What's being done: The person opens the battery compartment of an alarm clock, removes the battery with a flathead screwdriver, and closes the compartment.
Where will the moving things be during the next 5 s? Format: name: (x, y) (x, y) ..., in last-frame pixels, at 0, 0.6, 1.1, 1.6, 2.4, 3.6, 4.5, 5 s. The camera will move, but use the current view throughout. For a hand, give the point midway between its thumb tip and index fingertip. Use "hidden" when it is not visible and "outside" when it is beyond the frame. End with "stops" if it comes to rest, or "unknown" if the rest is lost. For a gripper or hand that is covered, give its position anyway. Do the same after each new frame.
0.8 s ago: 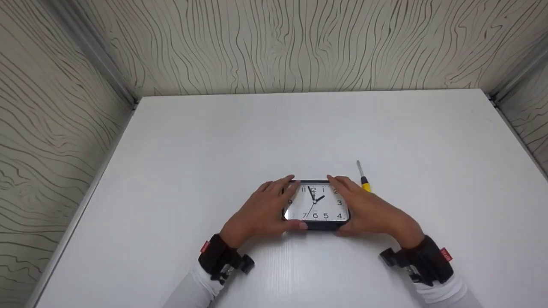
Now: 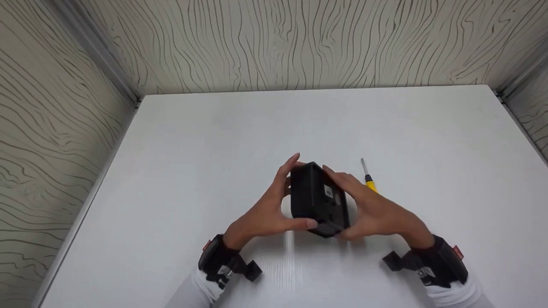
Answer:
small black battery cover: hidden (317, 213) (314, 210) (390, 178) hidden (395, 183) stops
yellow-handled flathead screwdriver: (369, 181) (369, 181) (369, 181) (369, 181) (367, 175) (344, 201) (340, 200) (365, 206)
left hand: (313, 198) (304, 212) stops
right hand: (336, 210) (329, 223) (328, 223) (400, 192) (379, 187) (368, 211) (351, 211) (385, 216)

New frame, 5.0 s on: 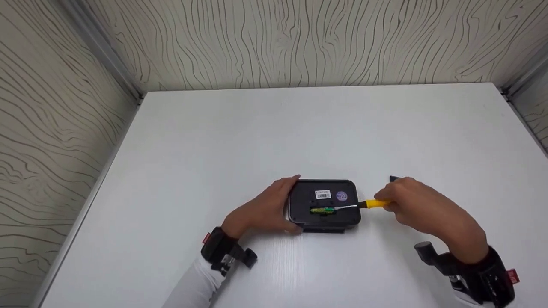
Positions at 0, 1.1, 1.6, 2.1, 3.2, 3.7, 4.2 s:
small black battery cover: (396, 179) (399, 181) (397, 178) (393, 173) hidden (322, 210) hidden
yellow-handled flathead screwdriver: (368, 204) (371, 179) stops
green AA battery: (323, 210) hidden (260, 181) stops
left hand: (308, 209) (330, 219) (265, 186) (281, 190) (318, 214) (317, 213) unknown
right hand: (388, 214) (407, 189) (405, 192) (398, 189) (329, 218) (332, 215) unknown

